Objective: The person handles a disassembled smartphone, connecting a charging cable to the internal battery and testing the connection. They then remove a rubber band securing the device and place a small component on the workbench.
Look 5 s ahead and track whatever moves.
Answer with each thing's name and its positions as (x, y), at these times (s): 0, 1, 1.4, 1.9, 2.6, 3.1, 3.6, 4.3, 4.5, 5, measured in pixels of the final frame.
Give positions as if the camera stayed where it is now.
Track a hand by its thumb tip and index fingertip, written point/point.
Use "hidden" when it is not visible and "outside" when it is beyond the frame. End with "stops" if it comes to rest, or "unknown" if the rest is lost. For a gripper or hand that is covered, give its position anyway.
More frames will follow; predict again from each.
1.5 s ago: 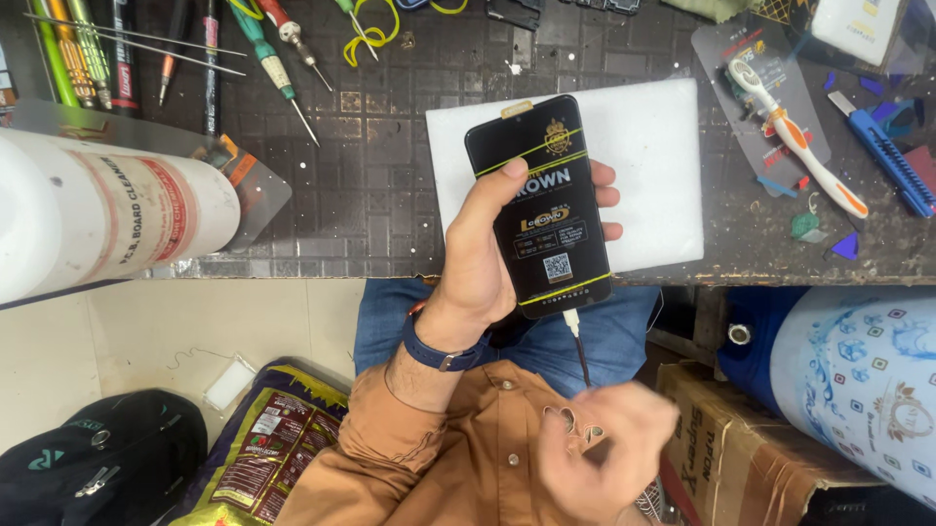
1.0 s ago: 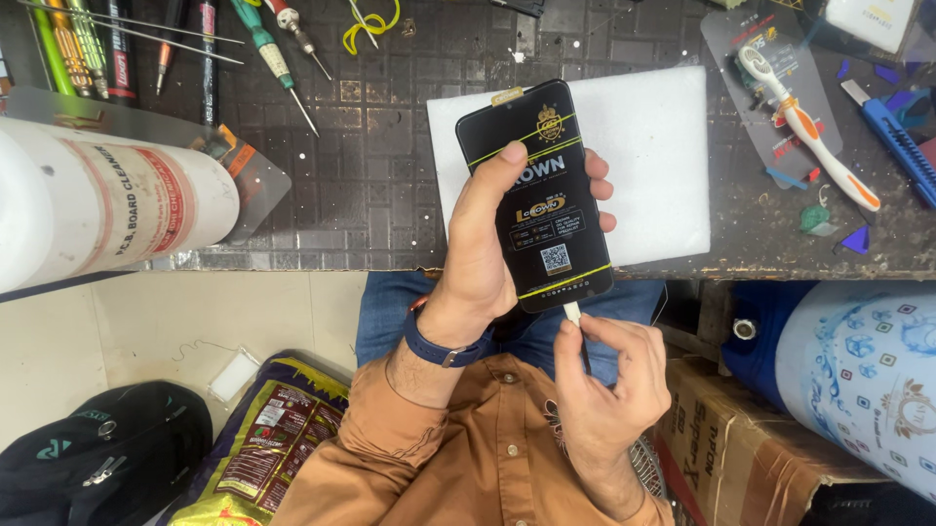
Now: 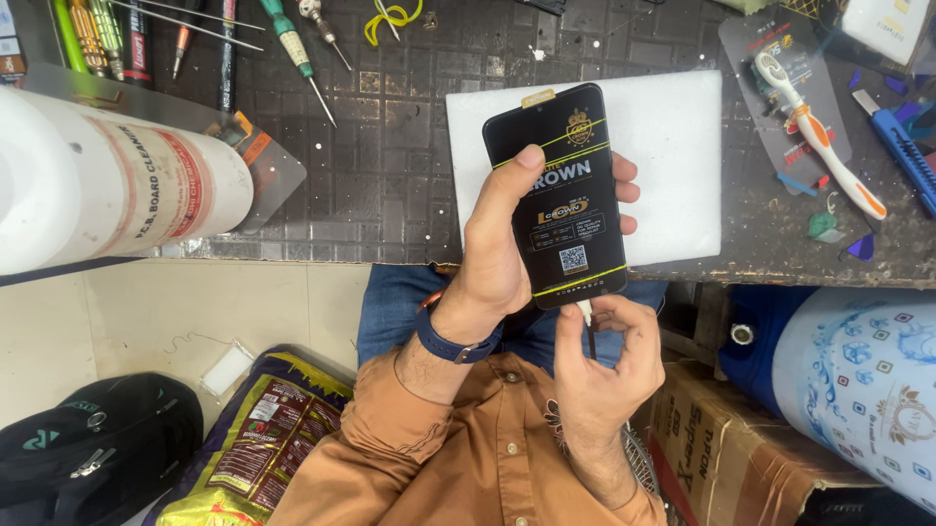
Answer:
disassembled black smartphone with yellow rubber bands: (554, 196) (478, 289) (514, 305) (546, 315) (588, 229) (533, 201) (534, 209) (530, 204) (542, 211) (632, 334)
charging cable with white plug: (586, 313) hidden hidden hidden (585, 353) (579, 326) (577, 332) (609, 353) (619, 359) (747, 412)
left hand: (527, 148)/(615, 159) (408, 214)/(497, 241) (428, 305)/(502, 282) (488, 321)/(542, 300) (559, 199)/(622, 169) (501, 161)/(582, 166) (493, 169)/(584, 171) (472, 161)/(584, 154) (481, 175)/(595, 159) (648, 301)/(659, 245)
right hand: (570, 304)/(598, 304) (526, 346)/(542, 347) (576, 359)/(585, 367) (583, 352)/(614, 366) (592, 318)/(610, 303) (562, 318)/(595, 309) (563, 319)/(588, 320) (593, 342)/(621, 341) (608, 353)/(632, 352) (714, 399)/(709, 389)

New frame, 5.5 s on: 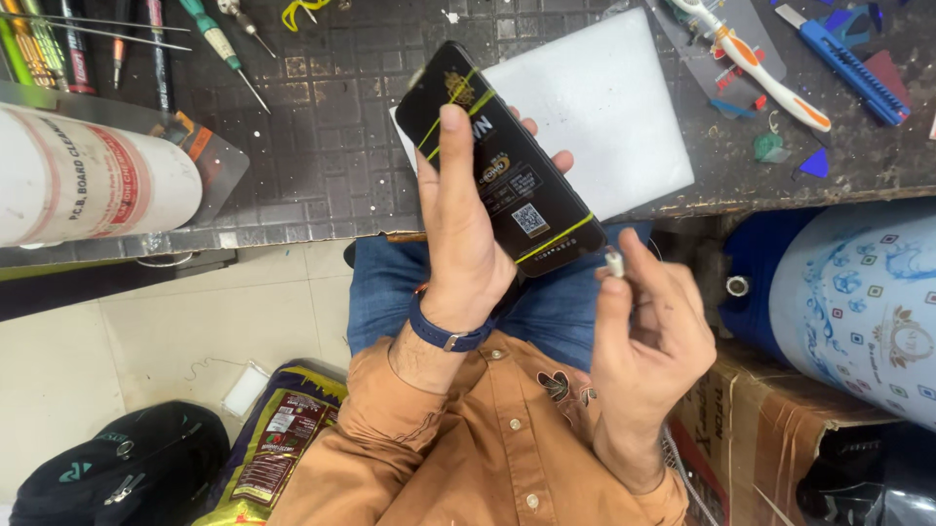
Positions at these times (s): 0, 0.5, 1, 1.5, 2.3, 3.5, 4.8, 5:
disassembled black smartphone with yellow rubber bands: (500, 161) (496, 161) (483, 158) (475, 158) (477, 166) (483, 129) (484, 95) (438, 114)
charging cable with white plug: (614, 264) (582, 272) (573, 269) (559, 274) (551, 285) (482, 252) (488, 203) (455, 231)
left hand: (453, 115)/(485, 105) (443, 127)/(484, 90) (434, 134)/(492, 85) (424, 133)/(494, 99) (442, 132)/(522, 127) (429, 65)/(529, 59) (416, 26)/(529, 39) (361, 46)/(480, 40)
right hand: (612, 276)/(634, 235) (587, 283)/(601, 266) (580, 279)/(590, 261) (564, 282)/(572, 268) (563, 283)/(562, 277) outside outside outside

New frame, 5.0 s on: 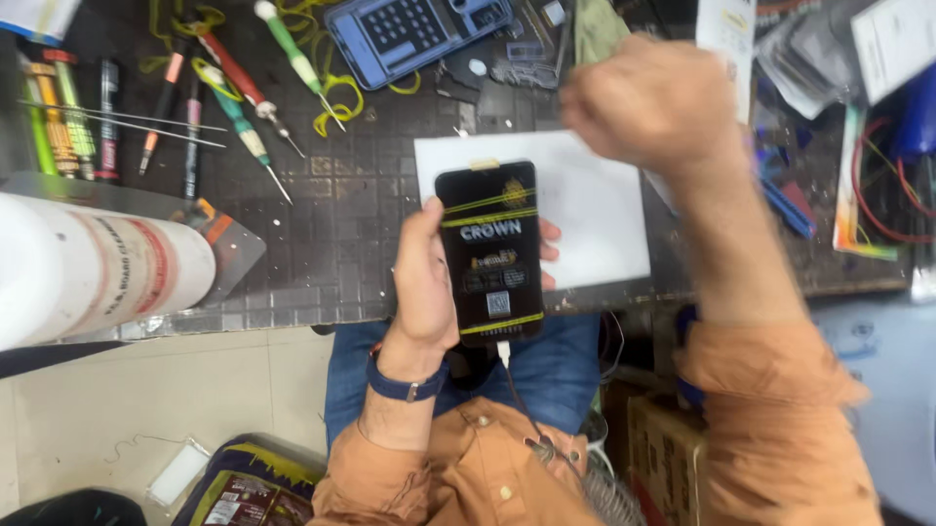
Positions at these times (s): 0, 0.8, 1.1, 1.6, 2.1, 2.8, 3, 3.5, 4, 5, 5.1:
disassembled black smartphone with yellow rubber bands: (491, 251) (465, 318) (469, 310) (469, 300) (457, 275) (488, 272) (491, 240) (532, 220) (533, 230) stops
charging cable with white plug: (505, 354) (478, 439) (480, 430) (477, 424) (460, 397) (477, 392) (488, 362) (532, 333) (542, 337) stops
left hand: (431, 195)/(528, 194) (388, 276)/(501, 284) (404, 264)/(511, 275) (406, 245)/(514, 261) (395, 223)/(502, 238) (430, 212)/(523, 210) (433, 183)/(524, 168) (477, 162)/(568, 159) (475, 167)/(567, 163) stops
right hand: (585, 77)/(593, 86) (785, 490)/(798, 500) (785, 498)/(797, 511) (780, 456)/(793, 472) (773, 360)/(786, 373) (688, 51)/(703, 64) outside outside outside outside outside

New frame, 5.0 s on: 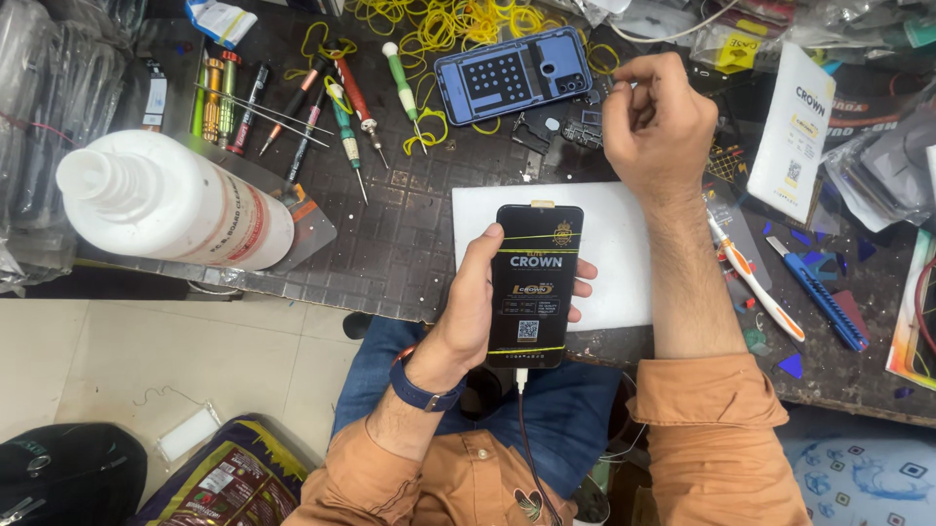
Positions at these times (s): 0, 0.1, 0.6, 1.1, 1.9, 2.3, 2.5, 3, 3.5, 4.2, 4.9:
disassembled black smartphone with yellow rubber bands: (532, 285) (532, 283) (532, 285) (531, 284) (530, 284) (531, 284) (531, 284) (528, 283) (507, 285) (483, 282) (449, 334)
charging cable with white plug: (522, 380) (521, 378) (519, 378) (518, 381) (514, 381) (514, 380) (516, 381) (512, 380) (492, 384) (492, 394) hidden
left hand: (494, 225)/(574, 235) (493, 224)/(574, 235) (492, 225)/(573, 235) (493, 225)/(573, 234) (492, 225)/(570, 233) (493, 225)/(573, 234) (492, 225)/(572, 233) (489, 225)/(569, 232) (466, 223)/(548, 232) (433, 225)/(527, 238) (445, 265)/(494, 271)
right hand: (626, 81)/(628, 79) (623, 81)/(625, 80) (626, 80)/(626, 83) (633, 83)/(629, 87) (637, 88)/(628, 85) (637, 87)/(627, 86) (636, 85)/(627, 84) (632, 77)/(628, 76) (654, 71)/(648, 62) (518, 368)/(545, 330) (473, 417)/(478, 407)

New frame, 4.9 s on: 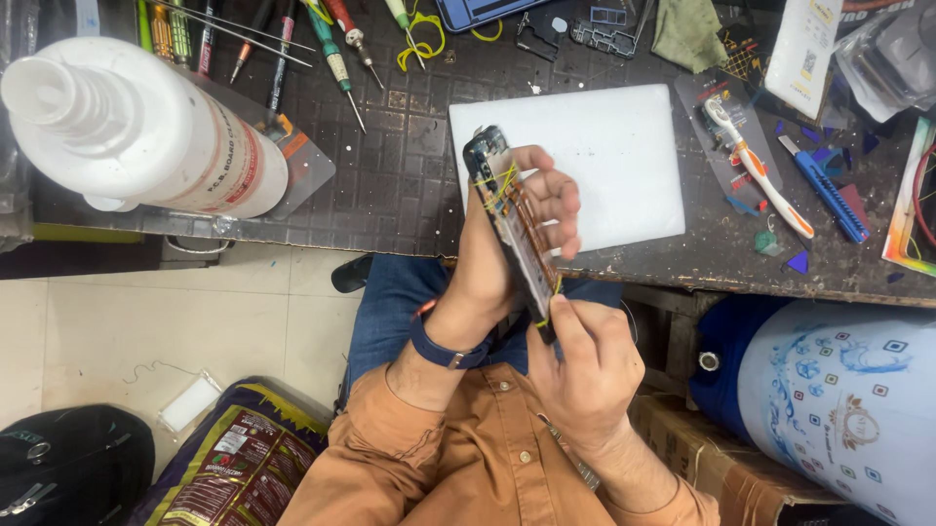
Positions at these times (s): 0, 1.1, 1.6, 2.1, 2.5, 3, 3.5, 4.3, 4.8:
disassembled black smartphone with yellow rubber bands: (513, 234) (513, 211) (512, 209) (591, 192) (598, 189) (591, 194) (527, 231) (526, 239) (518, 242)
charging cable with white plug: hidden (585, 315) (584, 313) (615, 302) (618, 303) (605, 308) (574, 341) (577, 353) (583, 343)
left hand: (504, 162)/(550, 166) (397, 169)/(571, 157) (400, 172)/(565, 160) (576, 200)/(566, 171) (571, 211)/(567, 168) (557, 201)/(566, 164) (442, 189)/(562, 212) (449, 177)/(553, 202) (446, 181)/(532, 195)
right hand: (542, 313)/(557, 296) (569, 323)/(598, 306) (572, 311)/(594, 298) (617, 300)/(620, 292) (621, 300)/(621, 295) (613, 301)/(610, 287) (564, 343)/(588, 326) (562, 342)/(582, 309) (563, 330)/(584, 302)

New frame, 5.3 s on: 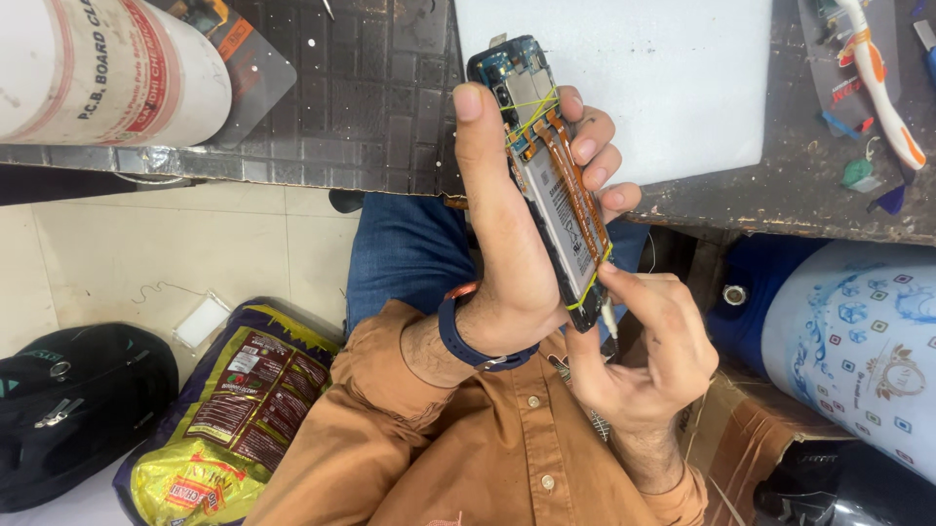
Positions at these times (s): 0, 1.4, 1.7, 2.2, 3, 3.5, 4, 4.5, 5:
disassembled black smartphone with yellow rubber bands: (546, 183) (642, 145) (690, 121) (691, 119) (589, 132) (597, 131) (594, 127) (591, 125) (626, 57)
charging cable with white plug: (608, 319) (673, 298) (631, 331) (635, 331) (654, 286) (656, 292) (653, 291) (652, 293) hidden
left hand: (450, 103)/(571, 129) (613, 121)/(621, 87) (638, 134)/(634, 86) (639, 149)/(630, 81) (499, 105)/(665, 43) (506, 111)/(701, 45) (499, 101)/(698, 43) (500, 88)/(689, 39) outside
right hand: (584, 299)/(613, 265) (652, 268)/(670, 246) (673, 246)/(667, 224) (670, 249)/(667, 226) (640, 282)/(691, 267) (643, 279)/(674, 274) (638, 274)/(665, 275) (636, 268)/(659, 272) (593, 265)/(601, 260)

